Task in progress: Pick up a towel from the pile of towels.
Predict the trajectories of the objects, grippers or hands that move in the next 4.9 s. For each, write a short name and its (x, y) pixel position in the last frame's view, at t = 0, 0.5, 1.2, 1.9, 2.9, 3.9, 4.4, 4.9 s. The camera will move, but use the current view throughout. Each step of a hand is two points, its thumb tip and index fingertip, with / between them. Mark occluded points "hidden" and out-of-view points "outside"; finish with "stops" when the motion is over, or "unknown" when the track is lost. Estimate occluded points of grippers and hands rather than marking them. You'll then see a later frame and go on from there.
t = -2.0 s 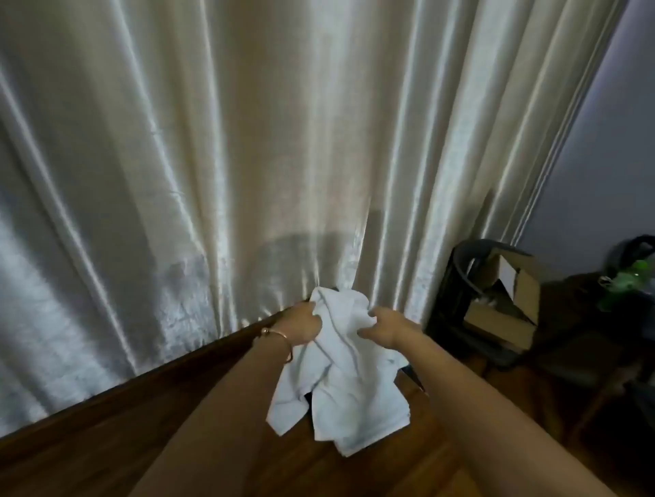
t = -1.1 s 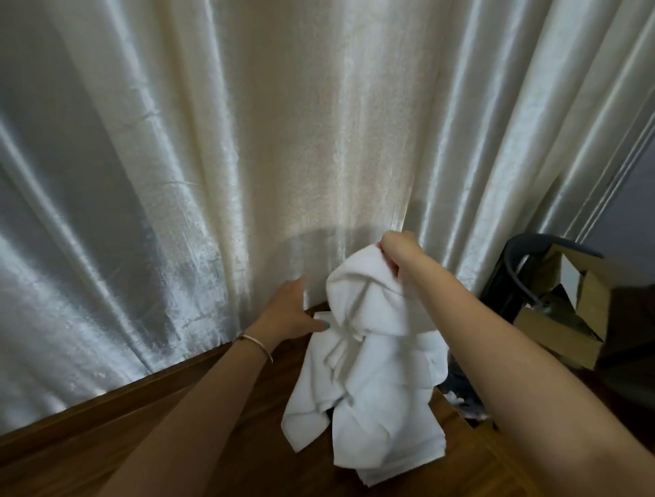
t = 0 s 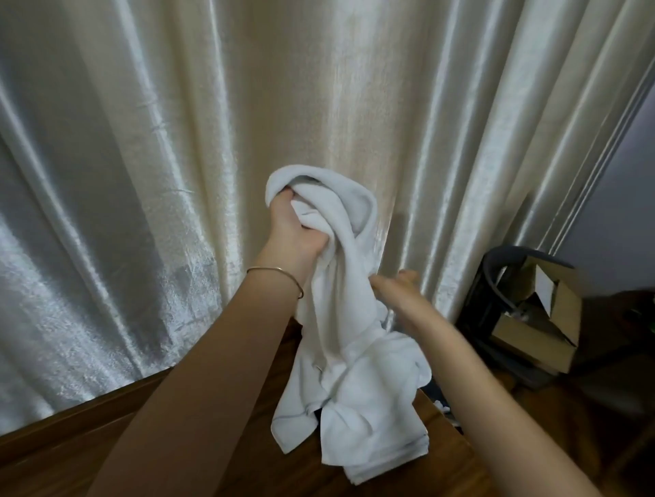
bunch of crumpled white towels: (343, 307) (339, 282) (316, 314) (347, 268) (292, 319) (30, 374) hidden outside
left hand: (301, 186)/(319, 184) (283, 213)/(307, 214) (282, 228)/(299, 232) (297, 254)/(317, 259) (278, 267)/(280, 267) (38, 329)/(73, 319) unknown
right hand: (362, 285)/(387, 275) (357, 247)/(369, 222) (390, 343)/(409, 368) (397, 230)/(391, 196) (335, 330)/(371, 342) (55, 413)/(15, 290) outside outside

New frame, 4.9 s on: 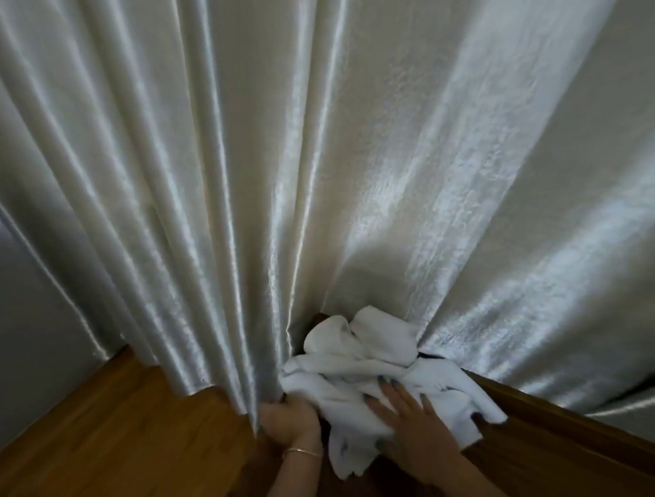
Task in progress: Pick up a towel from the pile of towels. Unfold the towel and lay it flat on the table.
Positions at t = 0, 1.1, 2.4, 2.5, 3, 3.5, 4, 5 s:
white hand towel: hidden (364, 377) outside outside outside outside outside outside
left hand: (290, 397)/(280, 397) (341, 345)/(340, 348) outside outside outside outside outside (534, 418)/(528, 417)
right hand: (368, 453)/(358, 398) (369, 375)/(373, 346) outside outside unknown

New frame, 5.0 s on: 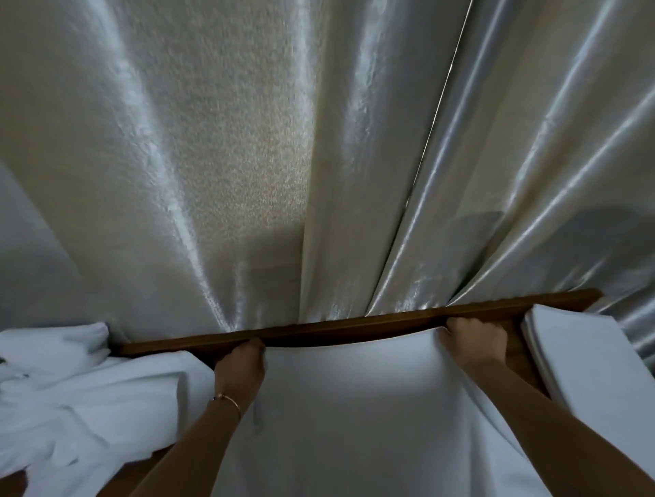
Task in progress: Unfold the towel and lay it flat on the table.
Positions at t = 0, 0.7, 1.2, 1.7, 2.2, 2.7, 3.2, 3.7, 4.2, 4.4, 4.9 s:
white hand towel: (353, 422) (372, 416) (377, 412) (390, 413) (416, 443) (406, 467) (407, 477) (400, 479) (391, 484) (380, 487) outside
left hand: (260, 349)/(262, 348) (251, 370)/(233, 362) (242, 353)/(237, 368) (277, 338)/(274, 342) (382, 340)/(384, 340) (379, 356)/(376, 344) (387, 363)/(388, 349) (381, 365)/(386, 354) (365, 354)/(375, 354) (348, 315)/(364, 301) (88, 154)/(156, 122)
right hand: (445, 325)/(453, 335) (443, 338)/(454, 340) (496, 312)/(498, 316) (482, 308)/(487, 312) (397, 335)/(398, 335) (399, 374)/(389, 361) (393, 357)/(394, 351) (377, 360)/(387, 359) (380, 374)/(390, 369) (403, 427)/(414, 392) outside/(539, 467)

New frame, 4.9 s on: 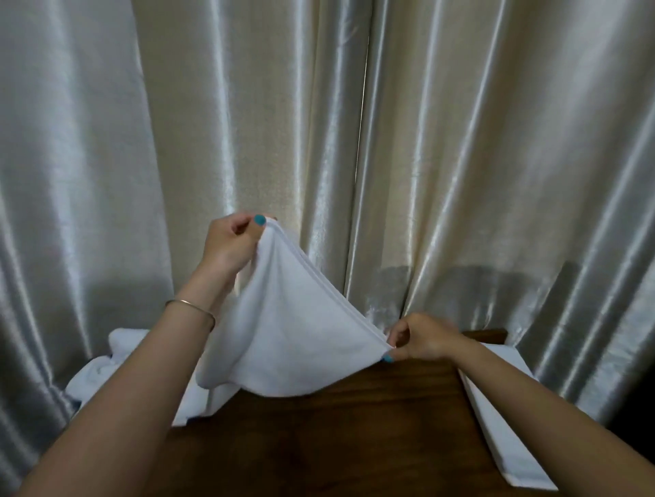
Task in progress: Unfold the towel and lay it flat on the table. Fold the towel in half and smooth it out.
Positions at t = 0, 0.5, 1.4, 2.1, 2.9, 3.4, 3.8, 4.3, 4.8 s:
white hand towel: (287, 328) (318, 403) (329, 395) (321, 434) (323, 435) (322, 424) (322, 413) (321, 418) (336, 373)
left hand: (262, 219)/(271, 215) (178, 296)/(184, 314) (189, 302)/(202, 321) (278, 362)/(262, 343) (270, 376)/(253, 379) (268, 370)/(255, 376) (268, 365)/(258, 361) (258, 361)/(263, 349) (259, 340)/(259, 341)
right hand: (382, 357)/(390, 351) (409, 293)/(419, 294) (425, 286)/(422, 292) (349, 359)/(355, 339) (361, 373)/(374, 369) (359, 364)/(372, 361) (367, 359)/(363, 347) (377, 355)/(384, 352) (413, 312)/(417, 309)

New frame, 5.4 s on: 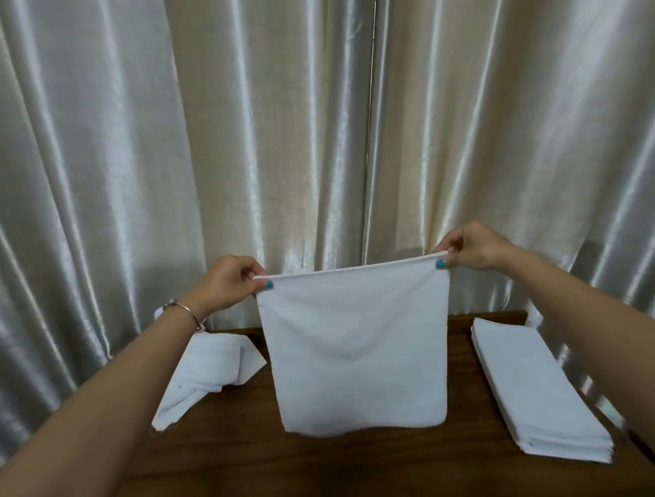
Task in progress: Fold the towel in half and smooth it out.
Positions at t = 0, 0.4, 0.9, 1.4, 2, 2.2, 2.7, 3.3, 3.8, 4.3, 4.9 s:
white hand towel: (358, 346) (349, 352) (346, 357) (353, 455) (351, 447) (351, 445) (351, 446) (353, 450) (353, 449) (354, 448) (347, 422)
left hand: (268, 286)/(263, 283) (279, 305)/(265, 307) (271, 374)/(271, 369) outside (278, 385)/(281, 384) (290, 390)/(292, 383) (288, 391)/(276, 397) (285, 391)/(279, 399) (284, 406)/(289, 408) (300, 416)/(300, 411) (281, 363)/(278, 364)
right hand: (437, 268)/(436, 259) (421, 298)/(425, 293) (425, 362)/(423, 355) (438, 476)/(438, 470) (376, 389)/(379, 371) (372, 389)/(372, 371) (381, 370)/(379, 367) (390, 373)/(390, 369) (395, 373)/(390, 366) (391, 378)/(385, 372) (411, 347)/(409, 347)

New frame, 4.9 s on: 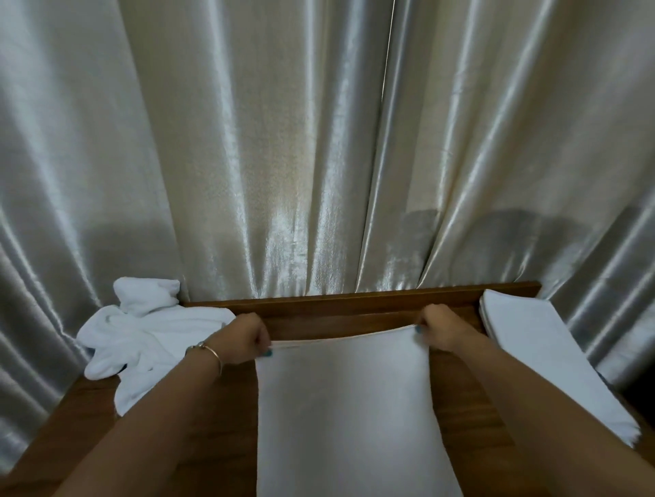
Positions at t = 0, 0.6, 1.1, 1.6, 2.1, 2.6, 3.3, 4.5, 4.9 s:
white hand towel: (348, 415) (347, 307) (364, 343) (347, 292) (340, 314) (363, 433) (355, 420) (344, 409) (343, 403)
left hand: (269, 348)/(266, 349) (245, 260)/(232, 268) (246, 258)/(243, 260) (270, 231)/(272, 234) (273, 297)/(272, 299) outside/(283, 489) (275, 401)/(273, 404) (295, 385)/(280, 385) (290, 372)/(279, 372)
right hand: (421, 328)/(419, 327) (456, 241)/(470, 252) (465, 221)/(467, 227) (440, 229)/(431, 217) (446, 292)/(436, 299) (477, 482)/(460, 454) (422, 383)/(424, 380) (403, 362)/(415, 364) (407, 361)/(418, 370)

